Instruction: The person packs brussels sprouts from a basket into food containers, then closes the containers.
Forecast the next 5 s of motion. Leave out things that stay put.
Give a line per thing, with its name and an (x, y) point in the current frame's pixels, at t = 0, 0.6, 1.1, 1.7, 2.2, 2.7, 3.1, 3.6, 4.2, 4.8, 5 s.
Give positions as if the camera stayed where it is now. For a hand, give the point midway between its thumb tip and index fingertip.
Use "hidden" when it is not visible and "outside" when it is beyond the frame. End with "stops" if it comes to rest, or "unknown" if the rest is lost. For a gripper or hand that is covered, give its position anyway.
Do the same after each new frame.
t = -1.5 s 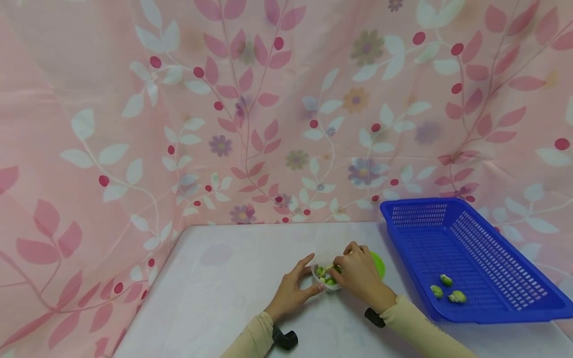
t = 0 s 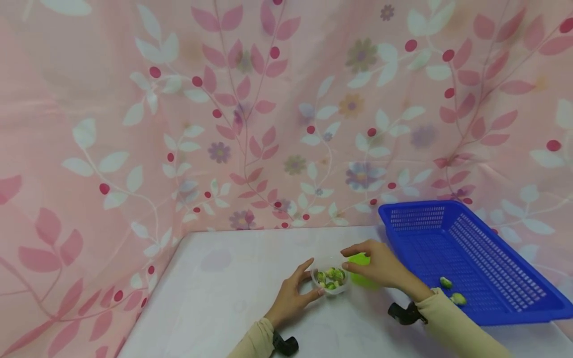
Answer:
brussels sprout: (446, 282) (446, 282) (446, 282) (443, 282) (441, 282) (440, 282) (432, 267) (429, 253) (416, 245) (396, 247) (388, 249)
right hand: (341, 262) (396, 243) (424, 267) (434, 287) (441, 285) (440, 284) (431, 271) (427, 256) (415, 245) (394, 248) (386, 250)

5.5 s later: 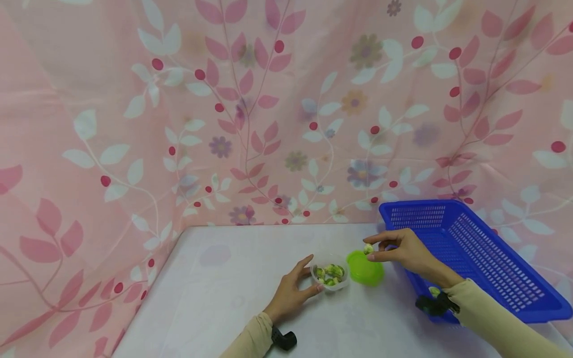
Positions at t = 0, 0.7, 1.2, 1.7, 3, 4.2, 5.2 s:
brussels sprout: (369, 250) (344, 250) (334, 258) (329, 263) (324, 268) stops
right hand: (367, 251) (341, 251) (331, 259) (326, 265) (323, 267) (343, 254) (414, 250)

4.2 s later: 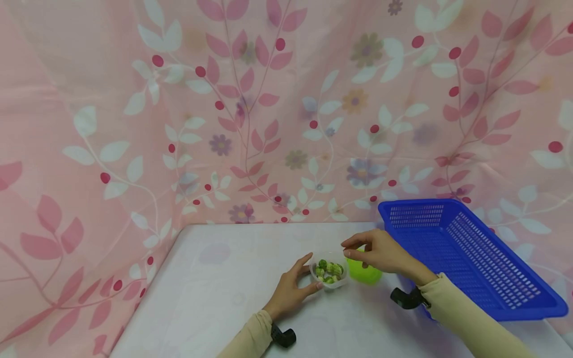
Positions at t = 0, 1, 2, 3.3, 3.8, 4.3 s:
brussels sprout: (433, 290) (433, 290) (434, 291) (424, 267) (425, 262) (426, 256)
right hand: (342, 253) (413, 248) (434, 287) (424, 271) (422, 264) (422, 257)

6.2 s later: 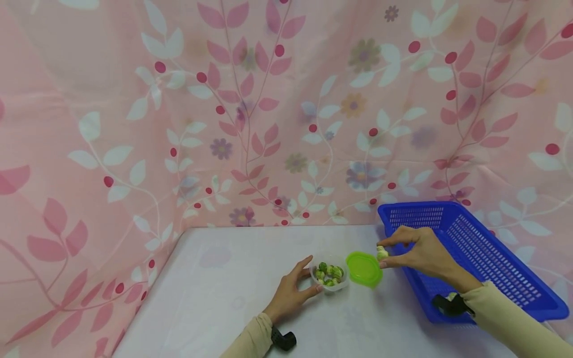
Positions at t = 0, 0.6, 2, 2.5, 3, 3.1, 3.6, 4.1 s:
brussels sprout: (382, 254) (355, 260) (330, 271) (328, 274) stops
right hand: (379, 257) (350, 263) (324, 276) (325, 275) (320, 274) (321, 274) (342, 263) (383, 250)

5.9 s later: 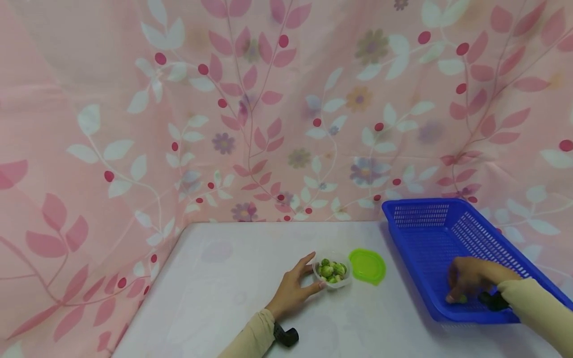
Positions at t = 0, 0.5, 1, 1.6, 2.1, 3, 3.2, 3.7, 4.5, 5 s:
brussels sprout: (460, 297) hidden hidden (437, 266) (428, 245) (398, 242) (390, 245) (370, 244) (344, 257) (339, 258)

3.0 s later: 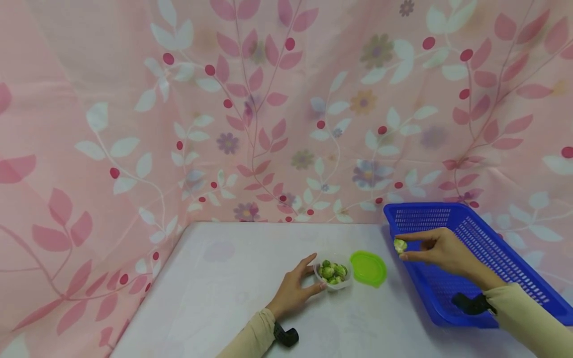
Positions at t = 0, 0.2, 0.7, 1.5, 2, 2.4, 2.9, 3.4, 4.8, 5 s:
brussels sprout: (400, 245) (392, 247) (372, 246) (345, 258) (340, 259) (337, 260) stops
right hand: (399, 250) (391, 252) (371, 251) (343, 262) (338, 262) (334, 263) (331, 264) (331, 264) (332, 267) (337, 264)

